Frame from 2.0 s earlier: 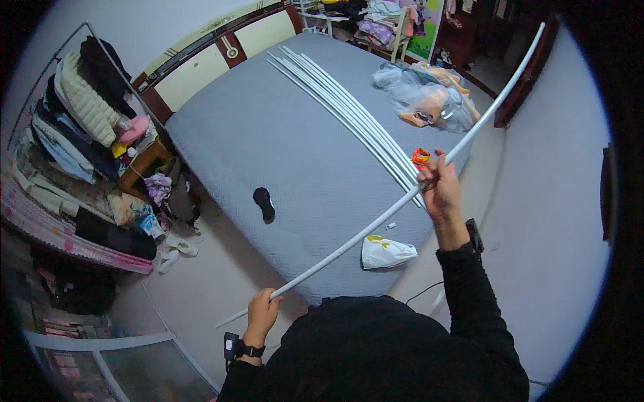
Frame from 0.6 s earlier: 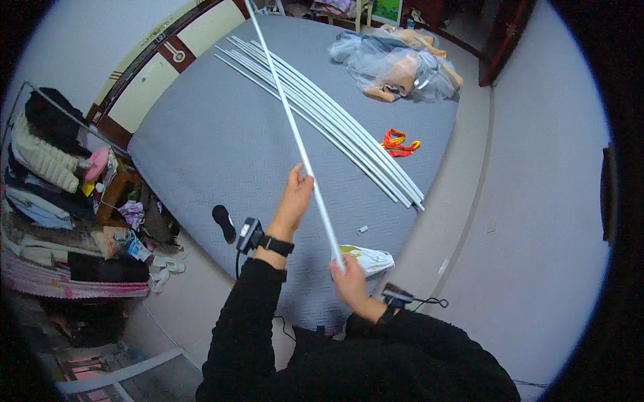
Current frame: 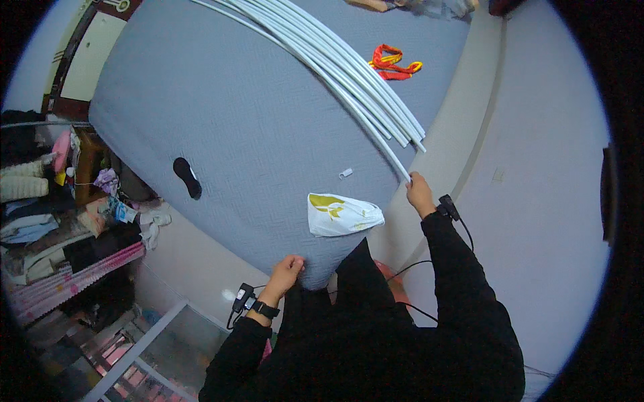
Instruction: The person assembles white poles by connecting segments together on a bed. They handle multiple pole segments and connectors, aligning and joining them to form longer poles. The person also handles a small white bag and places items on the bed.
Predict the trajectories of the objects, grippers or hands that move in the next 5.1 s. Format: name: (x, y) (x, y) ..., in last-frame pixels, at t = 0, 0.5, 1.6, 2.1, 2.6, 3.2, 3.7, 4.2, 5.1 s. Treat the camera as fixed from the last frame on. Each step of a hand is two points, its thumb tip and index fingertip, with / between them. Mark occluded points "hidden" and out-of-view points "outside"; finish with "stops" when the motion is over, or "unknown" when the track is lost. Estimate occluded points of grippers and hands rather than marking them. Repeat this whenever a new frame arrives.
long white pole: (320, 73) (260, 50) stops
small white drawstring bag with yellow print: (342, 215) (342, 215) (324, 263) (267, 294) (270, 295) (268, 296) (284, 305) (276, 313) (269, 296)
small white pole connector: (346, 173) hidden hidden hidden hidden hidden (260, 314) hidden hidden
left hand: (301, 261)/(304, 262) (320, 259)/(321, 258) (314, 278)/(316, 272) (287, 317)/(285, 303) (283, 312)/(284, 301) (271, 313)/(263, 301) (272, 299)/(269, 290) (264, 302)/(266, 295) (239, 299)/(243, 293)
right hand: (408, 185)/(411, 179) (349, 185)/(343, 177) (320, 287)/(324, 277) (289, 308)/(290, 306) (281, 310)/(284, 310) (284, 306)/(290, 294) (267, 307)/(259, 287) (260, 317)/(244, 317) (284, 301)/(278, 282)

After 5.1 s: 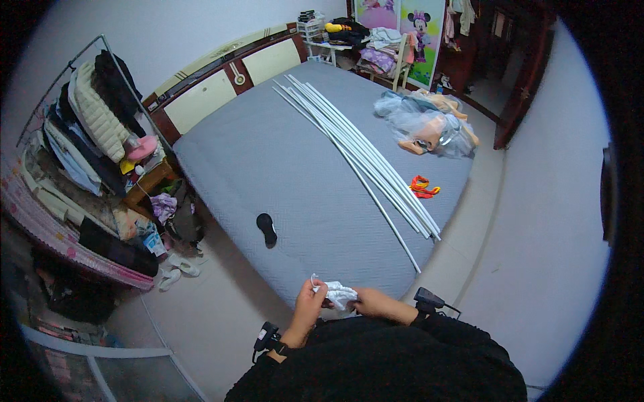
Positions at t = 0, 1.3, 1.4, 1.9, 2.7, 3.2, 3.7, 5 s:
small white drawstring bag with yellow print: (338, 297) (318, 302) (323, 302) (307, 312) (252, 341) (175, 285) (153, 182) hidden
left hand: (322, 285)/(324, 284) (303, 290)/(297, 276) (317, 306)/(311, 287) (316, 325)/(314, 315) (247, 348)/(240, 343) (138, 287)/(134, 278) (141, 260)/(144, 261) (156, 229)/(161, 233)
right hand: (346, 307)/(343, 293) (360, 300)/(365, 301) (354, 298)/(358, 299) (310, 318)/(312, 319) (263, 355)/(261, 324) (177, 289)/(180, 283) (152, 180)/(157, 180) (161, 174)/(160, 170)

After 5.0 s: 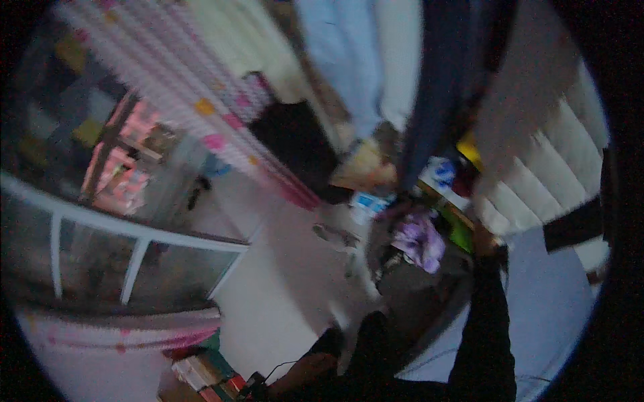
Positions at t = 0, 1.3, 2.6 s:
blue and yellow geometric sheet: (60, 106) (60, 106) (55, 117)
left hand: (334, 367)/(336, 362) (166, 237)/(159, 228) (73, 163)/(77, 154)
right hand: (475, 226)/(482, 218) (173, 213)/(162, 202) (115, 46)/(121, 31)

